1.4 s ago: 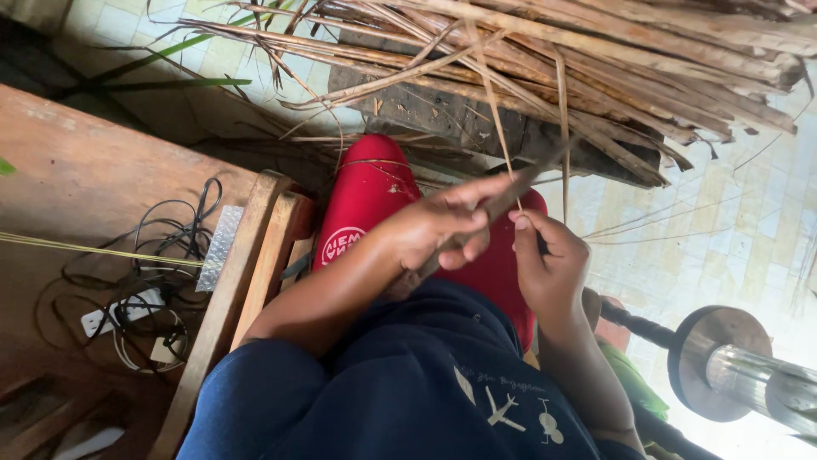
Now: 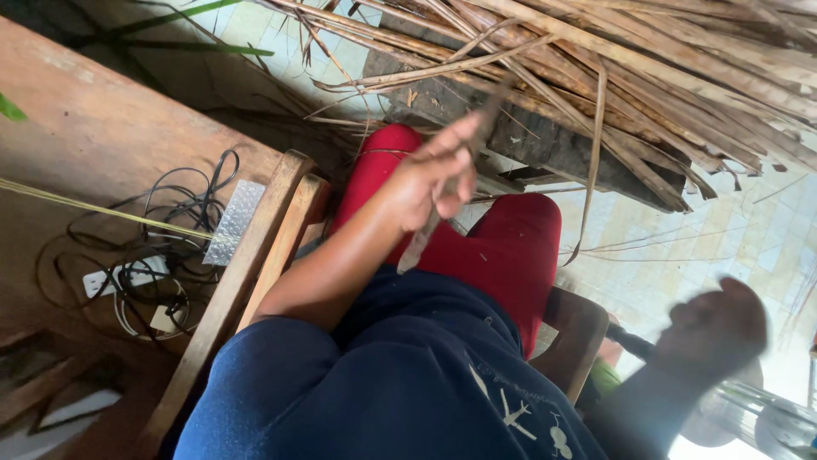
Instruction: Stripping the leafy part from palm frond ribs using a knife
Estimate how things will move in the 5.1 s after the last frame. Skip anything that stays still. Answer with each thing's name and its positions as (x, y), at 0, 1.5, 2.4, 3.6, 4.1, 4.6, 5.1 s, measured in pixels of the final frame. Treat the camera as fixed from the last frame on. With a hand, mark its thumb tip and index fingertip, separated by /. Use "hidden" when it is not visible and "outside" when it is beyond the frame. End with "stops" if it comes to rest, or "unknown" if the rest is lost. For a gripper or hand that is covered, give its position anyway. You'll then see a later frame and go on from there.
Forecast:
long dark knife: (457, 172) (534, 258) (538, 227) (551, 242) (530, 223) (543, 237) (545, 217)
thin palm frond rib: hidden (492, 88) (507, 105) (503, 33) (544, 88) (554, 86) (521, 81)
left hand: (470, 165)/(486, 124) (509, 265)/(560, 236) (528, 243)/(559, 205) (535, 251)/(570, 222) (526, 233)/(556, 192) (545, 244)/(575, 198) (549, 218)/(568, 174)
right hand: (694, 306)/(699, 287) (565, 252)/(553, 251) (549, 235)/(561, 224) (579, 241)/(568, 250) (575, 215)/(564, 218) (591, 206)/(583, 198) (588, 206)/(578, 203)

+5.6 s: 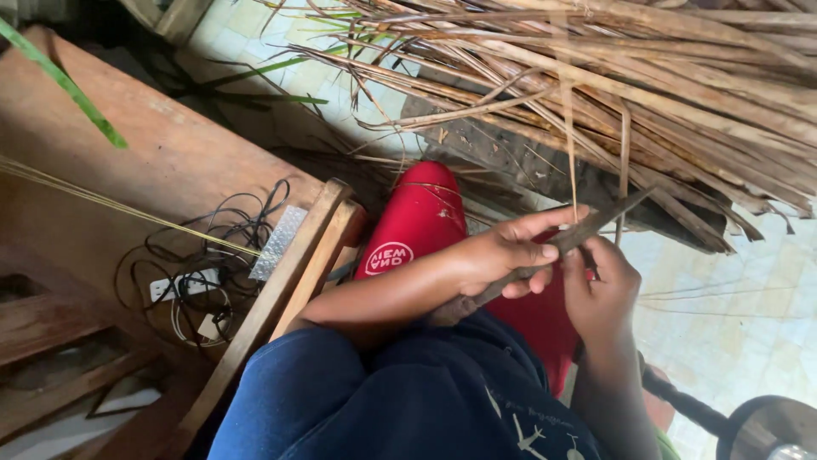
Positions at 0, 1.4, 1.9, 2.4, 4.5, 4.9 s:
long dark knife: (549, 252) (439, 178) (413, 162) (584, 288) (403, 115) (512, 225)
thin palm frond rib: (567, 109) (620, 271) (623, 219) (626, 157) hidden hidden
left hand: (557, 255)/(583, 213) (450, 151)/(461, 122) (419, 127)/(424, 86) (566, 295)/(613, 259) (410, 107)/(418, 64) (516, 231)/(540, 184)
right hand: (579, 242)/(573, 239) outside/(784, 441) outside (606, 276)/(591, 289) (696, 439)/(685, 438) (643, 299)/(631, 295)

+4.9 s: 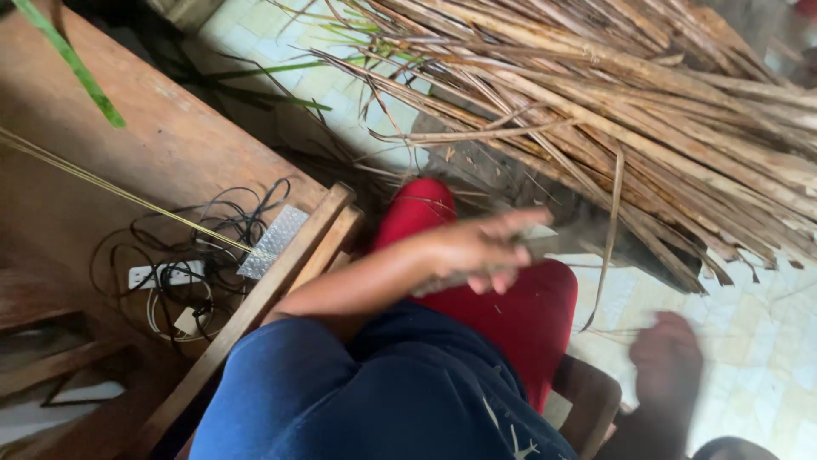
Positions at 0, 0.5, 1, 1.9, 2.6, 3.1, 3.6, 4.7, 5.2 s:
long dark knife: (517, 249) (553, 289) (552, 274) (543, 283) (553, 291) (567, 290) (554, 292) (560, 290) (559, 286)
thin palm frond rib: hidden hidden (539, 122) (536, 162) (544, 153) (577, 161) (578, 159) (555, 167) (571, 165)
left hand: (522, 255)/(546, 214) (542, 293)/(577, 257) (554, 279)/(580, 252) (540, 290)/(574, 257) (557, 293)/(584, 257) (563, 295)/(595, 261) (550, 294)/(580, 264) stops
right hand: (628, 332)/(616, 328) (598, 286)/(580, 290) (575, 275)/(573, 267) (568, 274)/(559, 284) (598, 280)/(588, 274) (598, 284)/(592, 284) (580, 289)/(578, 287) (587, 290)/(591, 288) (583, 289)/(579, 285)

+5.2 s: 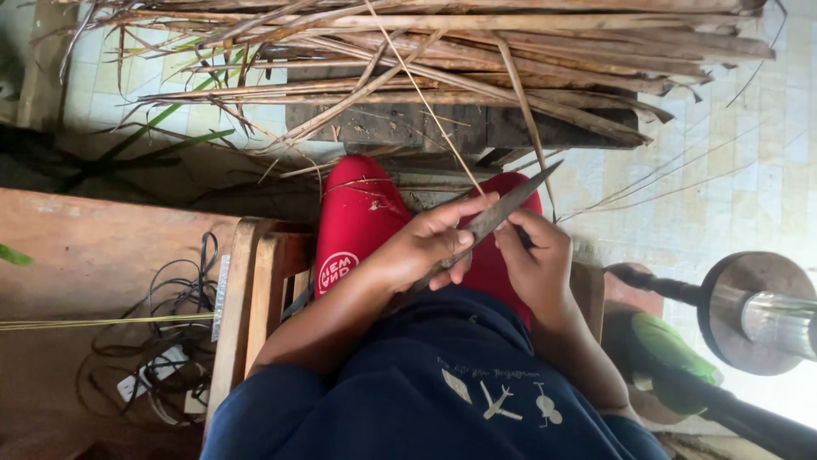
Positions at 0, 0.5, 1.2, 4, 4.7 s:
long dark knife: (475, 230) (471, 236) (446, 221) (251, 127) (486, 240)
thin palm frond rib: (426, 102) (430, 111) (402, 120) hidden (475, 113)
left hand: (467, 240)/(490, 198) (463, 246)/(487, 205) (438, 232)/(458, 191) (252, 121)/(241, 69) (475, 249)/(498, 192)
right hand: (498, 222)/(493, 220) (491, 229)/(486, 227) (486, 230)/(482, 221) (707, 250)/(697, 239) (513, 222)/(514, 210)

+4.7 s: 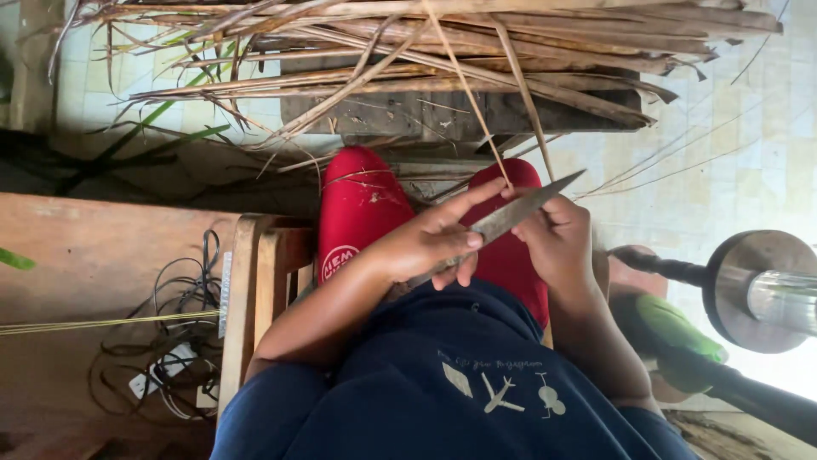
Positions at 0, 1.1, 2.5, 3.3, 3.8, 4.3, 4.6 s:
long dark knife: (485, 230) (495, 221) (452, 208) (460, 219) (439, 196) (365, 164) (312, 162)
thin palm frond rib: (470, 97) (449, 90) (414, 105) (425, 103) (417, 114) (439, 132) (432, 120)
left hand: (474, 240)/(496, 180) (490, 228)/(507, 180) (459, 209)/(473, 168) (469, 217)/(486, 174) (442, 193)/(455, 152) (365, 163)/(370, 122) (305, 144)/(298, 92)
right hand: (514, 209)/(513, 197) (525, 200)/(522, 202) (498, 203)/(495, 197) (500, 201)/(496, 198) (522, 217)/(518, 213) (643, 215)/(628, 209) (749, 210)/(737, 203)

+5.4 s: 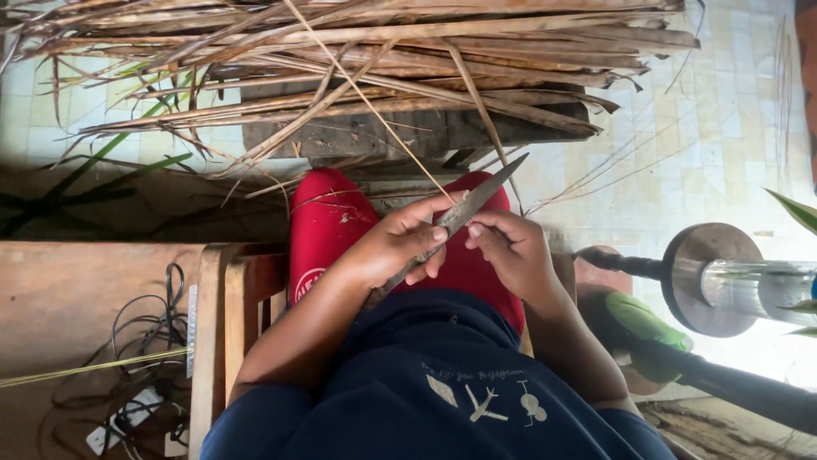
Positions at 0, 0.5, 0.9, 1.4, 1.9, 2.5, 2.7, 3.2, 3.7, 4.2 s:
long dark knife: (447, 225) (461, 261) (455, 239) (429, 236) (436, 233) (446, 242) (430, 227) (440, 236) (403, 211) (220, 195)
thin palm frond rib: (370, 105) (347, 122) (399, 132) (407, 123) (410, 121) (396, 111) (387, 122) (377, 120) (374, 135) hidden
left hand: (443, 234)/(463, 194) (446, 269)/(480, 229) (442, 249)/(467, 208) (427, 246)/(449, 204) (428, 250)/(453, 208) (437, 251)/(460, 212) (432, 239)/(448, 197) (437, 243)/(455, 202) (396, 210)/(404, 168) (208, 170)/(190, 124)
right hand: (469, 226)/(469, 221) (487, 252)/(479, 241) (472, 230)/(471, 243) (463, 226)/(458, 224) (467, 235)/(458, 248) (462, 233)/(453, 236) (458, 232)/(449, 225) (467, 225)/(458, 225) (461, 236)/(450, 229) (720, 227)/(702, 235)

